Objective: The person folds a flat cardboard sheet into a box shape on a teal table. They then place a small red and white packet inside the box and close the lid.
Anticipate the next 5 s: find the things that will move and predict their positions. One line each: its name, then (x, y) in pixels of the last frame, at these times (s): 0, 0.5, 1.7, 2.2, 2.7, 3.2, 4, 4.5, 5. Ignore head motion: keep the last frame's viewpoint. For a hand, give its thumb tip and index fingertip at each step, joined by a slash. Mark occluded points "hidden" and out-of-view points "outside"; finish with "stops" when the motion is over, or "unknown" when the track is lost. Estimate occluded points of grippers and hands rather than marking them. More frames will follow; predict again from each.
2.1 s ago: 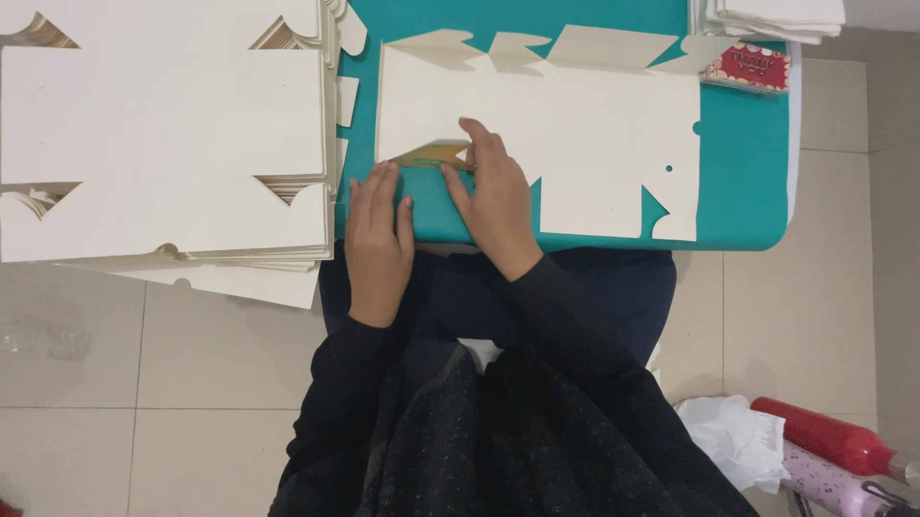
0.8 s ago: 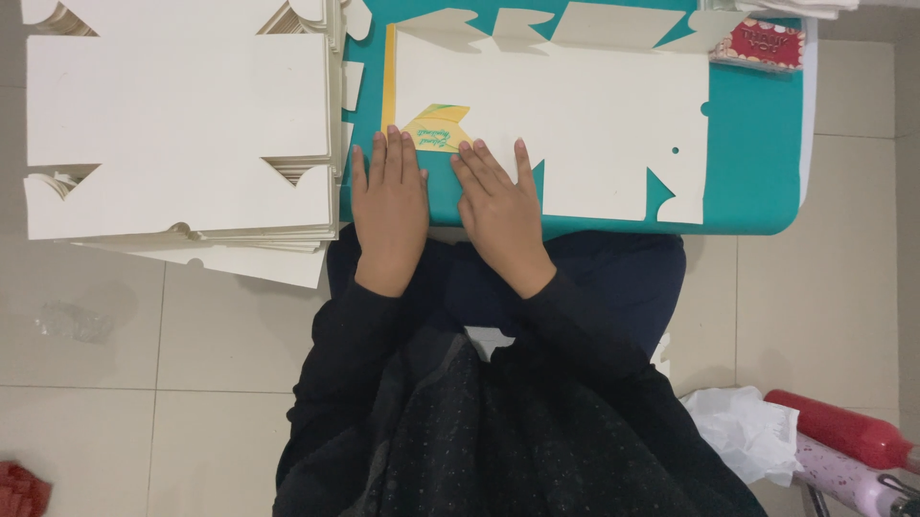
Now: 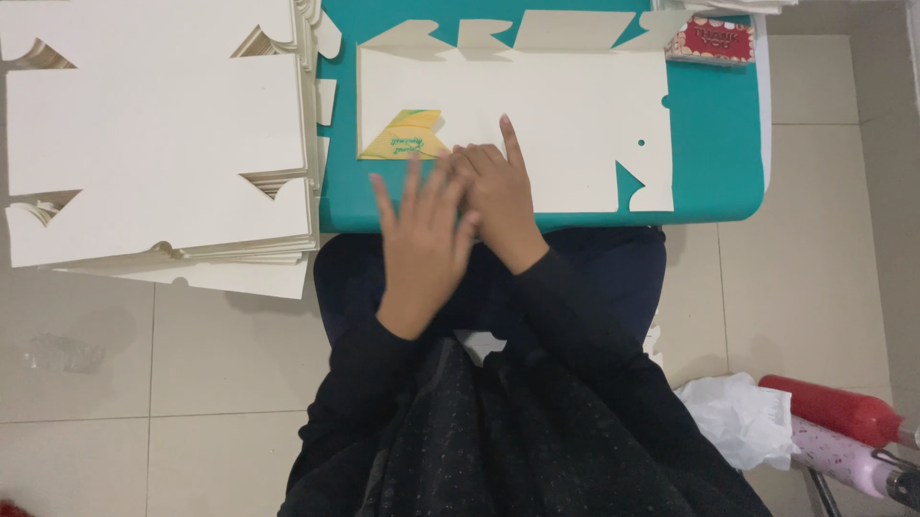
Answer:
yellow and white cardboard snack box: (525, 103) (525, 103) (515, 108) (516, 86) (514, 105) stops
left hand: (480, 214)/(466, 173) (604, 375)/(626, 375) (453, 181)/(449, 151) (465, 183)/(460, 147) (465, 181)/(458, 149) (466, 175)/(452, 146) (455, 156)/(456, 149) (491, 182)/(448, 166) (547, 200)/(517, 135)
right hand: (445, 169)/(449, 157) (513, 80)/(513, 51) (480, 210)/(480, 175) (495, 121)/(490, 111) (497, 183)/(485, 152) (518, 190)/(501, 163) (383, 446)/(375, 445) (486, 285)/(476, 261) (564, 165)/(564, 148)

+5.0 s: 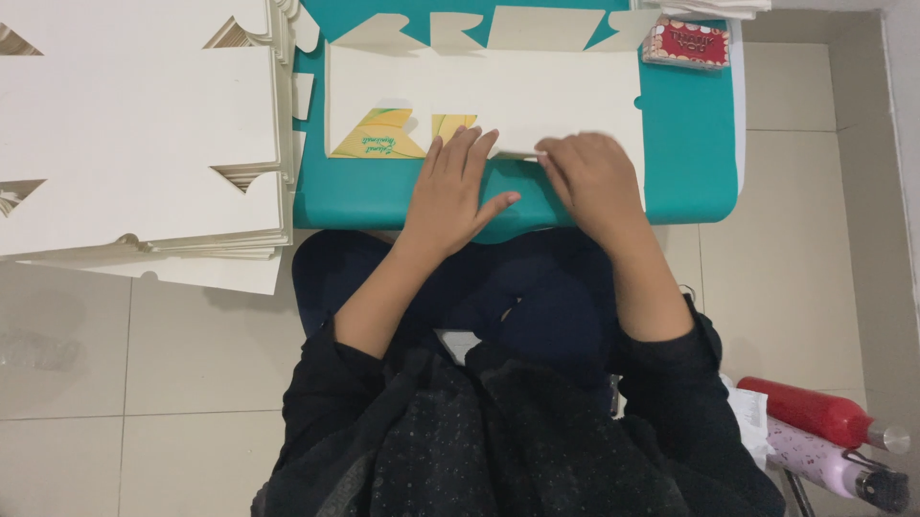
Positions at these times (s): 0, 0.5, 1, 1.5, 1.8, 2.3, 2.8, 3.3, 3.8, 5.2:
yellow and white cardboard snack box: (492, 101) (483, 101) (479, 98) (479, 96) (479, 97) (472, 101) (474, 98) (473, 93) (467, 95) (460, 14)
left hand: (522, 195)/(493, 130) (492, 182)/(492, 145) (489, 178)/(490, 139) (488, 177)/(490, 138) (486, 180)/(493, 140) (575, 198)/(576, 160) (610, 213)/(589, 154) (615, 224)/(594, 152) (562, 254)/(540, 203) (488, 60)/(488, 60)
right hand: (540, 161)/(540, 145) (498, 166)/(496, 143) (525, 181)/(533, 149) (502, 173)/(508, 143) (537, 181)/(548, 148) (613, 208)/(618, 169) (616, 152)/(619, 141) (608, 178)/(613, 147) (639, 120)/(643, 103) (590, 80)/(590, 59)

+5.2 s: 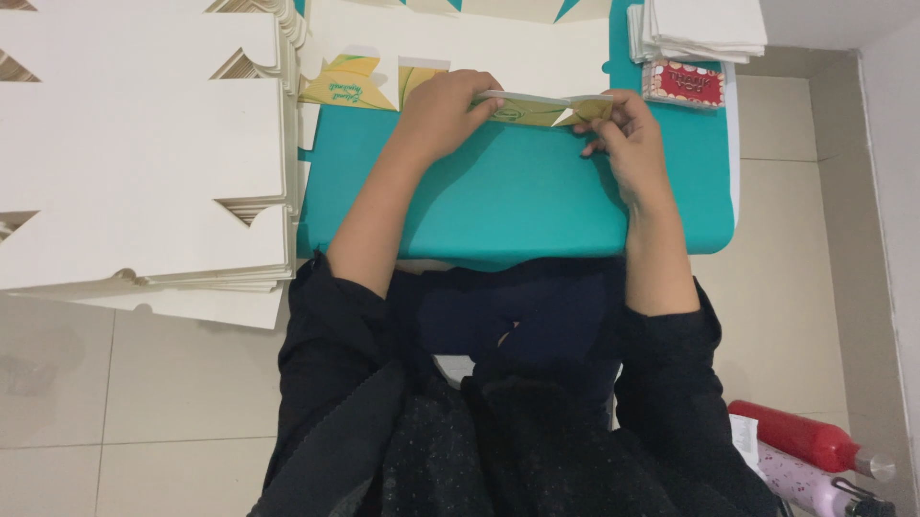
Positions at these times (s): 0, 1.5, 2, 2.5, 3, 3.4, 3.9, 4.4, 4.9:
yellow and white cardboard snack box: (471, 55) (466, 54) (484, 61) (471, 56) (472, 56) (479, 56) (511, 73) (490, 75) (505, 10)
left hand: (499, 100)/(497, 99) (517, 118)/(509, 115) (472, 74)/(470, 49) (445, 100)/(442, 94) (490, 101)/(487, 98) (503, 97)/(512, 101) (468, 98)/(467, 107) (479, 85)/(451, 60) (460, 62)/(455, 68)
right hand: (596, 121)/(596, 102) (545, 117)/(523, 84) (534, 111)/(527, 96) (545, 101)/(533, 85) (537, 109)/(528, 97) (538, 110)/(527, 101) (605, 91)/(617, 59) (566, 100)/(563, 72) (538, 57)/(532, 57)

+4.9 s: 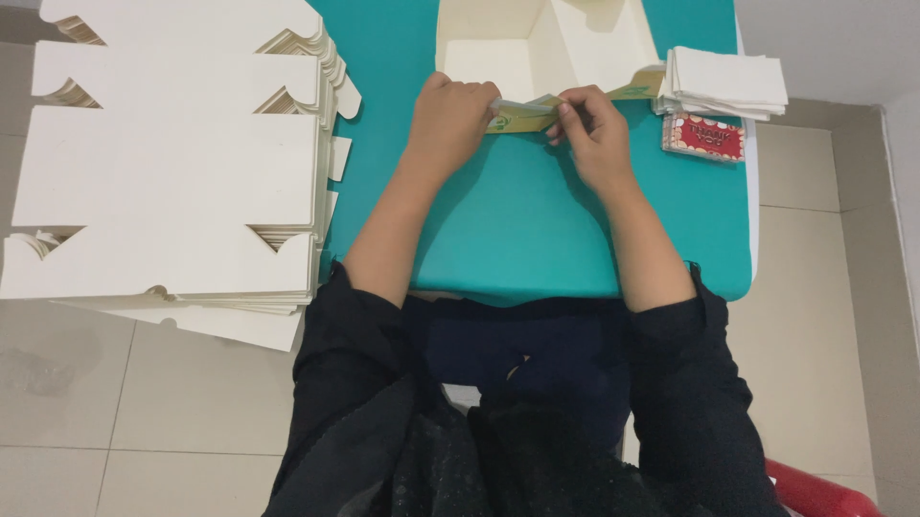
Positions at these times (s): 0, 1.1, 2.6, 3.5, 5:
yellow and white cardboard snack box: (535, 60) (540, 87) (526, 95) (509, 134) (520, 120)
white folded napkin: (729, 78) (729, 78) (729, 78) (729, 78) (700, 78)
left hand: (488, 105)/(483, 109) (512, 125)/(516, 107) (501, 108)/(491, 112) (442, 70)/(430, 71) (461, 80)/(468, 64)
right hand: (564, 105)/(558, 104) (580, 107)/(569, 99) (532, 126)/(534, 114) (583, 120)/(569, 131) (742, 48)/(740, 51)

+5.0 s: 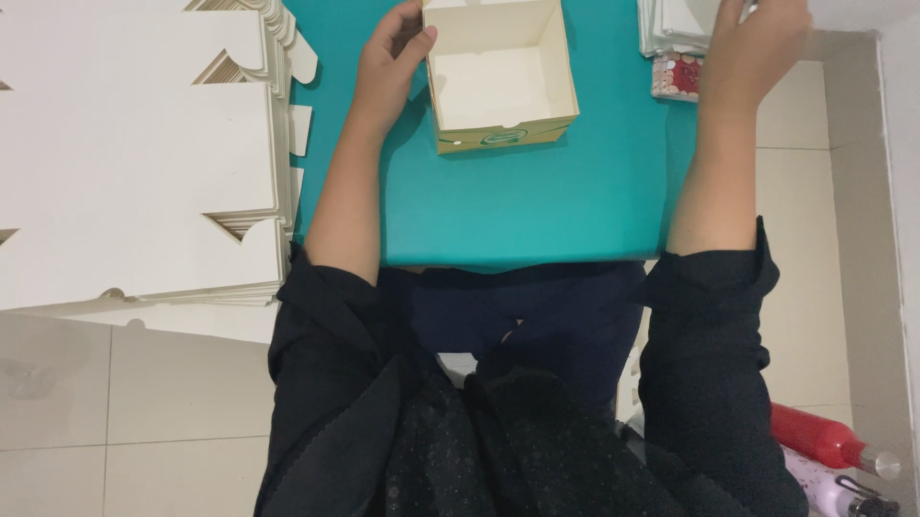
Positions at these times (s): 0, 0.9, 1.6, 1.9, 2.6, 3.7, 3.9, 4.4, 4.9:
white folded napkin: (697, 14) (461, 97) (490, 88) stops
red and white thank-you packet: (684, 75) (684, 75) (703, 79) (705, 80) (473, 115) (480, 116) stops
left hand: (429, 31)/(435, 12) (438, 33)/(441, 5) (436, 32)/outside (438, 33)/(445, 1) (433, 35)/outside (439, 23)/outside (442, 29)/outside (473, 40)/outside (447, 41)/(448, 5)
right hand: outside (477, 93)/(464, 93) (701, 102)/(703, 84) (709, 99)/(704, 108) (498, 91)/(501, 98) outside (600, 13)/(600, 39) (595, 15)/(594, 44) (586, 29)/(572, 35)

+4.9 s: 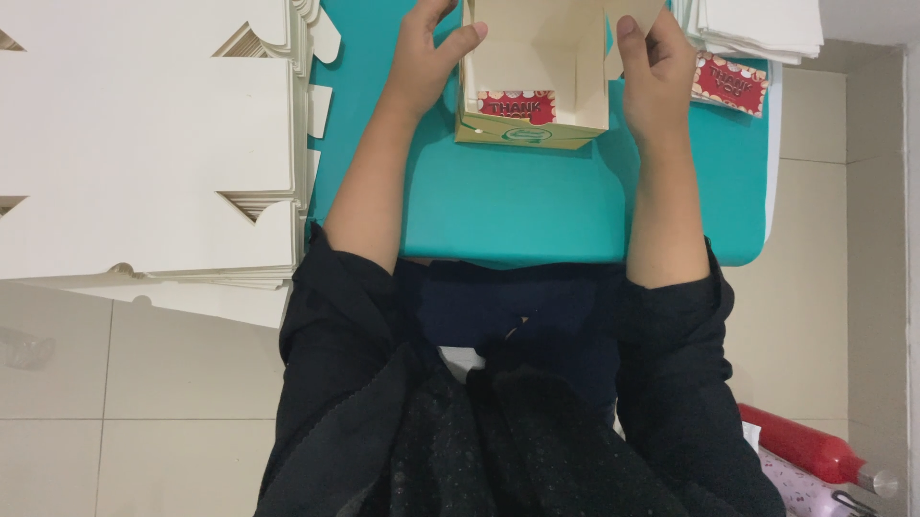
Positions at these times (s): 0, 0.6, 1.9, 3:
yellow and white cardboard snack box: (532, 66) (535, 70) (535, 48) (534, 46)
left hand: (482, 27)/outside (465, 38)/outside (470, 70)/(475, 63) (480, 73)/(475, 72)
right hand: (629, 22)/(611, 28) (615, 32)/(609, 16) (603, 74)/(601, 67) (590, 67)/(597, 66)

